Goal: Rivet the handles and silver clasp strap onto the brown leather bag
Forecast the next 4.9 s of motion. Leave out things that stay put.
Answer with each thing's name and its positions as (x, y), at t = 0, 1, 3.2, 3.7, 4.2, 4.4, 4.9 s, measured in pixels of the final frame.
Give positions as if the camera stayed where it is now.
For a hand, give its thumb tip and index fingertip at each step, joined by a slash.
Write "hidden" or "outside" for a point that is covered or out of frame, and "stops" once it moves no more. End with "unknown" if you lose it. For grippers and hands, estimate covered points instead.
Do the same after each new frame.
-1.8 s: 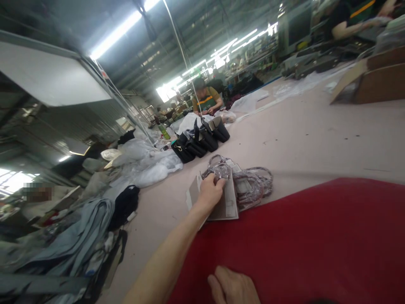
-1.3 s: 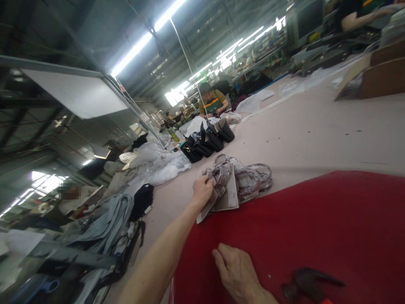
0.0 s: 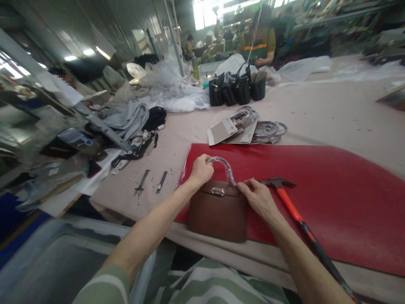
brown leather bag panel with handle and clasp strap: (217, 208) (221, 205) (226, 190) stops
silver two-prong punch tool: (142, 183) (142, 183) (139, 172) (143, 178) (148, 186) (170, 189) (174, 195)
left hand: (211, 164)/(213, 159) (194, 227)/(199, 232) (152, 177)/(149, 176) unknown
right hand: (239, 182)/(240, 189) (231, 188)/(230, 178) (235, 210)/(225, 194) unknown

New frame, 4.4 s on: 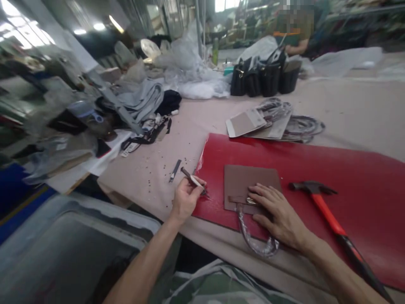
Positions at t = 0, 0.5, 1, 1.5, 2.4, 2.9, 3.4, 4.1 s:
silver two-prong punch tool: (194, 182) (200, 189) (221, 184) (229, 185) (232, 187) (235, 190) (233, 189) (241, 191)
left hand: (202, 185)/(200, 180) (205, 194)/(207, 191) (223, 196)/(225, 191) (229, 200)/(231, 195) (230, 198)/(231, 195) (231, 200)/(233, 196) (230, 199)/(233, 196) (234, 198)/(239, 197)

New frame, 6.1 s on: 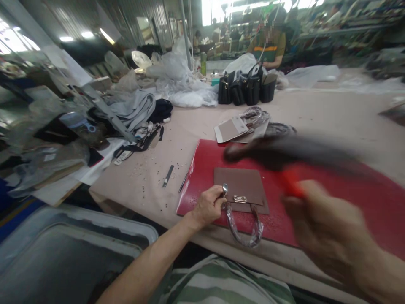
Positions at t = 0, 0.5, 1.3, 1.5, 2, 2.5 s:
claw hammer with orange and black handle: (292, 182) (302, 212) (317, 226) stops
silver two-prong punch tool: (225, 189) (221, 195) (207, 190) (239, 197) (245, 200) (247, 202)
left hand: (222, 199)/(227, 198) (221, 199)/(226, 197) (220, 195)/(221, 193) (249, 201)/(250, 198) (254, 203)/(256, 200) (254, 203)/(258, 201)
right hand: (284, 199)/(285, 207) (294, 208)/(305, 227) (267, 207)/(264, 203) stops

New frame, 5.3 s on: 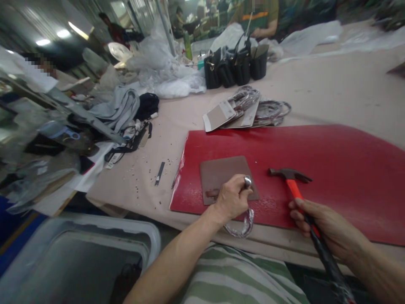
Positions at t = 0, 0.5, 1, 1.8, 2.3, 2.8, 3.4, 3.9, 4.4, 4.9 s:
claw hammer with orange and black handle: (302, 209) (305, 218) (304, 217) (321, 206) (369, 181) (348, 187) (317, 195) stops
silver two-prong punch tool: (247, 183) (244, 195) (243, 189) (252, 183) (253, 182) (251, 182) (251, 182) (183, 155) (170, 171) (170, 171)
left hand: (247, 190)/(250, 188) (248, 193)/(250, 191) (247, 190)/(251, 189) (248, 190)/(253, 189) (249, 190)/(253, 191) (248, 191)/(252, 191) (249, 190)/(252, 189) (192, 161)/(191, 162) (186, 179)/(186, 180) (216, 195)/(216, 197)
right hand: (290, 199)/(291, 206) (290, 200)/(294, 211) (293, 199)/(294, 211) (312, 190)/(319, 208) (386, 200)/(385, 213) (360, 201)/(364, 214) (285, 189)/(282, 179) (254, 201)/(249, 187) (250, 194)/(245, 187) (248, 190)/(242, 187)

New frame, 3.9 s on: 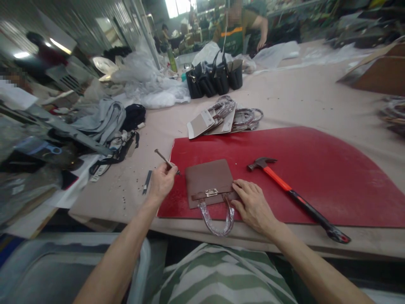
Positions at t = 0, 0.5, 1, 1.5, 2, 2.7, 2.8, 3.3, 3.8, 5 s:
silver two-prong punch tool: (166, 161) (157, 177) stops
dark flat metal punch tool: (147, 182) (147, 182) (147, 182) (147, 182) (147, 182) (147, 182) (147, 182) (147, 182) (147, 182) (150, 172)
left hand: (176, 166)/(176, 167) (173, 184)/(173, 185) (201, 197)/(202, 199) (197, 200)/(202, 199) (192, 201)/(199, 205) (188, 204)/(197, 204) (188, 203)/(197, 204) (189, 203)/(198, 203) (189, 203)/(197, 201) (154, 177)/(154, 179)
right hand: (234, 199)/(230, 186) (231, 192)/(227, 186) (229, 189)/(224, 187) (231, 190)/(224, 193) (232, 190)/(226, 192) (231, 195)/(226, 204) (230, 196)/(227, 204) (240, 196)/(235, 195) (233, 200)/(232, 198) (231, 197)/(228, 194)

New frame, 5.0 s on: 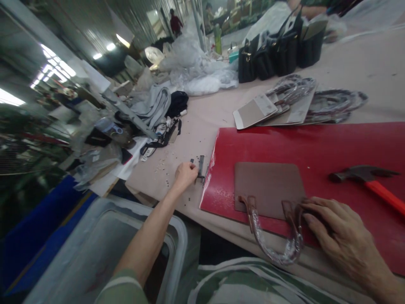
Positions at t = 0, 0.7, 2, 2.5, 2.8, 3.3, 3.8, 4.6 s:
claw hammer with orange and black handle: (381, 191) (381, 191) (381, 191) (381, 191) (381, 191) (381, 191) (381, 191) outside
dark flat metal punch tool: (192, 162) (192, 162) (232, 181) (251, 199) (255, 201) (254, 200) (256, 200) (261, 195)
left hand: (196, 167)/(195, 169) (196, 164)/(193, 168) (238, 181)/(233, 177) (254, 204)/(254, 196) (256, 206)/(257, 198) (255, 204)/(259, 197) (260, 203)/(264, 200) (262, 202)/(267, 200)
right hand: (305, 214)/(298, 209) (305, 215)/(300, 210) (306, 213)/(299, 209) (305, 213)/(299, 209) (305, 213)/(299, 209) (306, 213)/(299, 209) (305, 213)/(300, 210) (399, 216)/(402, 212)

